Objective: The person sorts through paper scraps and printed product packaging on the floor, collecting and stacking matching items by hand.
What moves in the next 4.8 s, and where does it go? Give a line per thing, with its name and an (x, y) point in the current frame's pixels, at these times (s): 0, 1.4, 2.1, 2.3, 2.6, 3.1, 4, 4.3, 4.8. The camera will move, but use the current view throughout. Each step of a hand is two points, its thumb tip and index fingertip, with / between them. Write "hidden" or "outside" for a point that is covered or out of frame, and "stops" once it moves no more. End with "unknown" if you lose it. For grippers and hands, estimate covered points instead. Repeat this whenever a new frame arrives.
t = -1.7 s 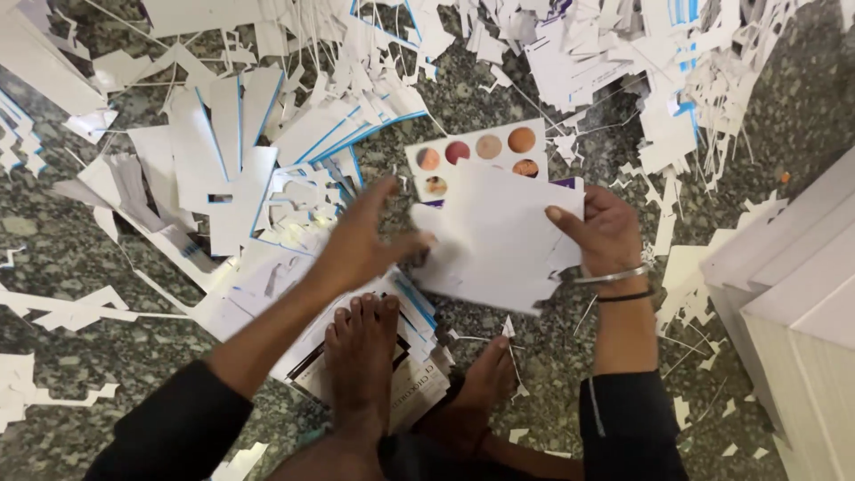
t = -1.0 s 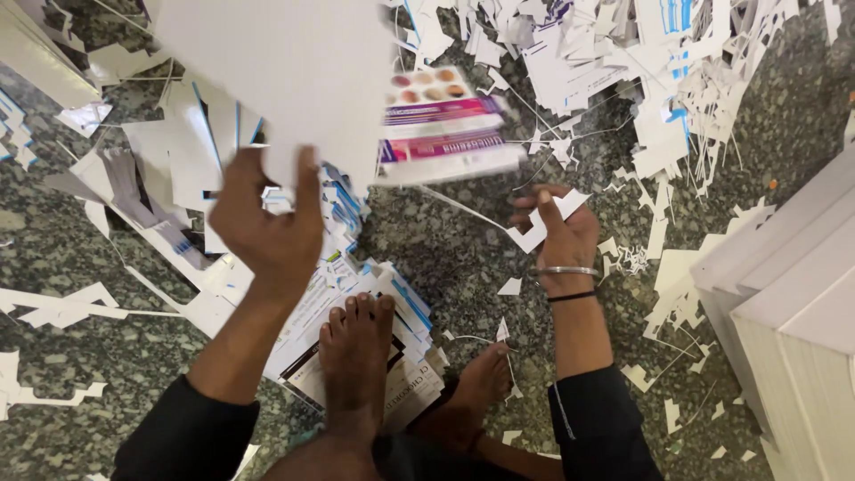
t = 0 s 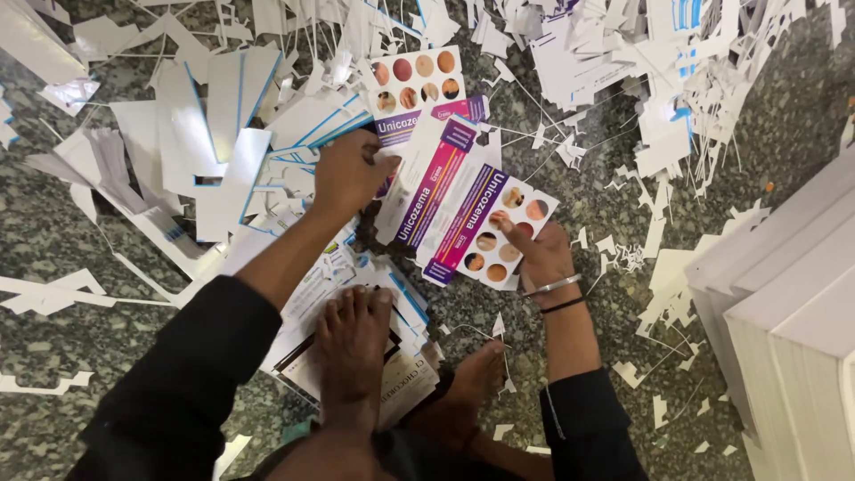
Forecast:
purple and pink Unicozema carton blank: (461, 207) (495, 191) (489, 206) (496, 199) (486, 162) (434, 206) (373, 95) (437, 141) (462, 135)
purple and pink Unicozema carton blank: (417, 110) (547, 120) (560, 171) (573, 167) (582, 195) hidden hidden hidden hidden
left hand: (396, 159)/(376, 144) (425, 256)/(439, 245) (332, 68)/(337, 75) (349, 79)/(315, 51) (394, 167)/(394, 149) (523, 261)/(546, 244) (318, 99)/(323, 97) (376, 145)/(373, 128) (377, 147)/(382, 142)
right hand: (509, 225)/(508, 220) (554, 213)/(547, 194) (535, 231)/(531, 218) (548, 224)/(545, 210) (565, 211)/(564, 204) (503, 282)/(505, 244) (634, 164)/(666, 145) (565, 160)/(549, 145) (528, 176)/(526, 145)

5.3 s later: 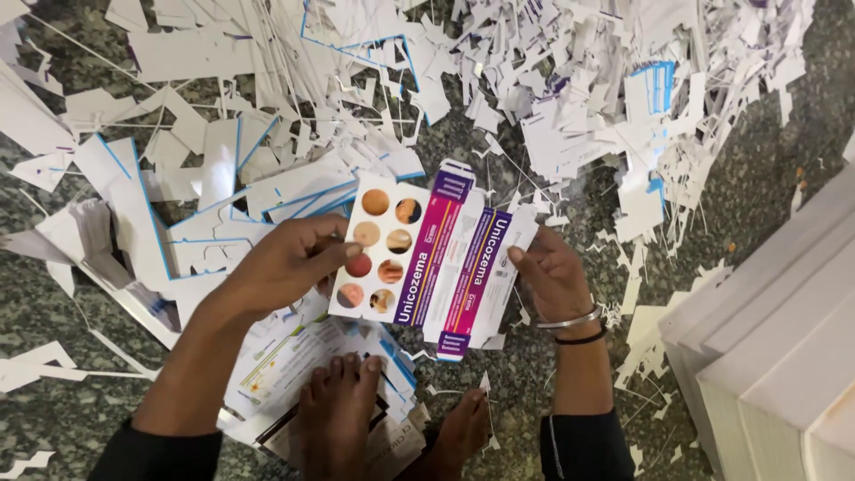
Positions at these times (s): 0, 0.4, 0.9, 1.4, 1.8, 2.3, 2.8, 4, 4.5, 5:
purple and pink Unicozema carton blank: (430, 261) outside hidden hidden hidden hidden hidden hidden hidden hidden
stack of white cartons with green-yellow print: (274, 354) (274, 354) (274, 354) (274, 354) (274, 354) (285, 335) (290, 338) (303, 319) (291, 316) (267, 299)
bundle of blue-edged white offcuts: (321, 190) (321, 190) (321, 190) (321, 190) (321, 190) (314, 193) (326, 198) (518, 187) stops
bundle of long white offcut frames: (107, 267) (107, 267) (107, 267) (107, 267) (107, 267) (107, 267) (107, 267) (45, 347) outside outside
left hand: (355, 247)/(358, 253) outside outside (231, 237)/(216, 233) (255, 319)/(243, 277) (293, 319)/(257, 274) (301, 335)/(248, 286) (320, 337)/(272, 309) (305, 337)/(269, 322) (281, 301)/(228, 297)
right hand: (521, 250)/(516, 226) (475, 209)/(512, 179) (483, 217)/(513, 191) (471, 223)/(500, 197) (353, 266)/(360, 239) (332, 272)/(354, 233) (298, 264)/(310, 248) (434, 215)/(445, 197) (313, 264)/(301, 285) (238, 220)/(258, 246)

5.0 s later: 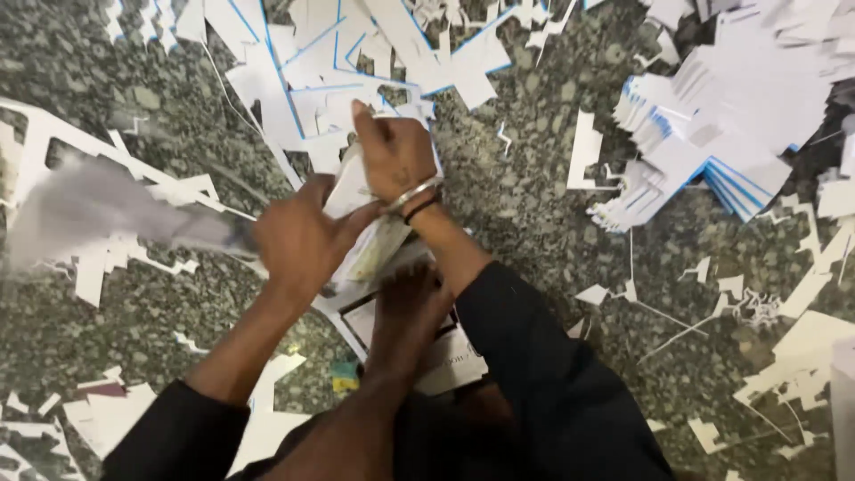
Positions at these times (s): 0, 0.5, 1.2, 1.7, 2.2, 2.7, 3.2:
stack of white cartons with green-yellow print: (367, 214) (369, 208) (340, 126) (459, 193) (489, 204) (488, 207) (483, 186)
bundle of long white offcut frames: (120, 214) (151, 159) (231, 175) (282, 185) stops
left hand: (378, 221)/(333, 200) (383, 222)/(335, 176) (337, 148)/(316, 101) (441, 226)/(431, 163) (473, 236)/(440, 157) (468, 225)/(445, 153) (469, 212)/(441, 157)
right hand: (354, 124)/(370, 157) (373, 139)/(376, 150) (384, 143)/(427, 49) (464, 222)/(469, 175) (561, 185)/(527, 192) (556, 184)/(528, 191) (496, 209)/(514, 184)

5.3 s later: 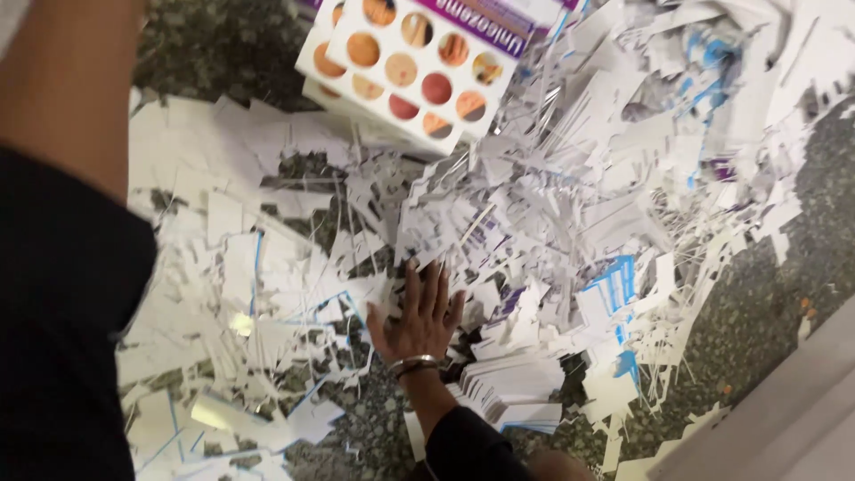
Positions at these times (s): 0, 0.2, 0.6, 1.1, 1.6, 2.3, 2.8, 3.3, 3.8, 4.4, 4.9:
right hand: (374, 305)/(416, 263) (374, 307)/(418, 266) (362, 313)/(412, 270) outside outside outside outside outside outside outside outside

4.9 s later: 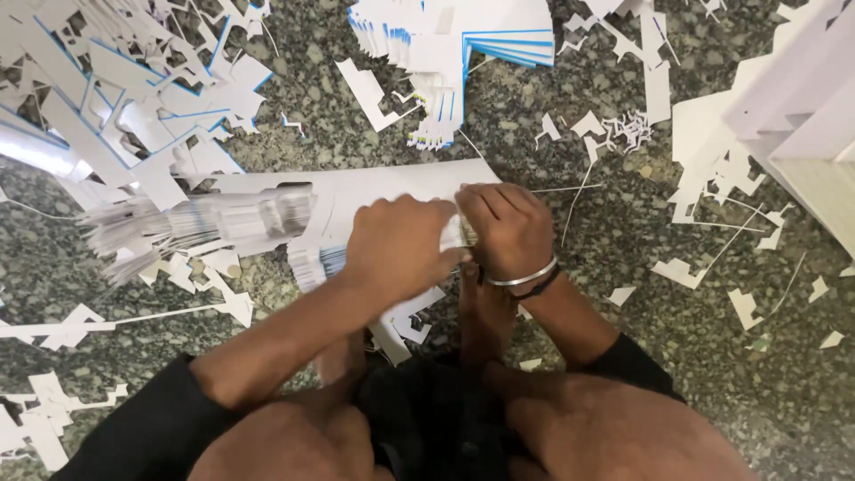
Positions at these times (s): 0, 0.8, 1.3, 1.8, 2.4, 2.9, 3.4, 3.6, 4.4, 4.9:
stack of white cartons with black print: (401, 194) (394, 194) (404, 218) (407, 215) (411, 210) (424, 230) (523, 195) (505, 186) (515, 273) (515, 267)
stack of narrow blue offcut strips: (334, 261) (343, 250) (264, 164) (318, 182) (277, 137) stops
bundle of long white offcut frames: (200, 220) (196, 225) (138, 239) (194, 206) (157, 228) (184, 252) (180, 289) (192, 269) (247, 194) (279, 209)
left hand: (458, 251)/(443, 218) (458, 245)/(443, 208) (318, 173)/(289, 133) (495, 181)/(519, 120) (344, 225)/(347, 201) (348, 210)/(364, 192) (412, 243)/(426, 198) (425, 276)/(394, 218) (415, 286)/(451, 164) (481, 251)/(487, 231)
right hand: (469, 215)/(461, 190) (466, 222)/(464, 196) (471, 223)/(466, 197) (452, 208)/(461, 187) (364, 257)/(377, 183) (385, 248)/(388, 221) (428, 214)/(425, 181) (446, 209)/(469, 199) (512, 306)/(573, 289) (443, 277)/(511, 232)

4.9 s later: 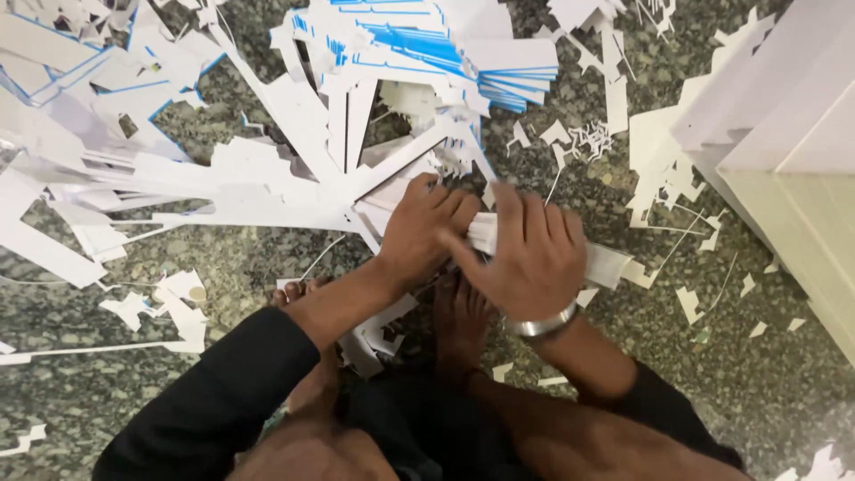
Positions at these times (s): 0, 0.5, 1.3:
stack of white cartons with black print: (501, 238) (522, 236) (548, 205)
bundle of long white offcut frames: (254, 187) (269, 158) (223, 168)
left hand: (465, 228)/(470, 208) (490, 244)/(463, 208) (477, 204)/(471, 107)
right hand: (440, 241)/(503, 193) (591, 214)/(587, 241) (637, 218)/(630, 215)

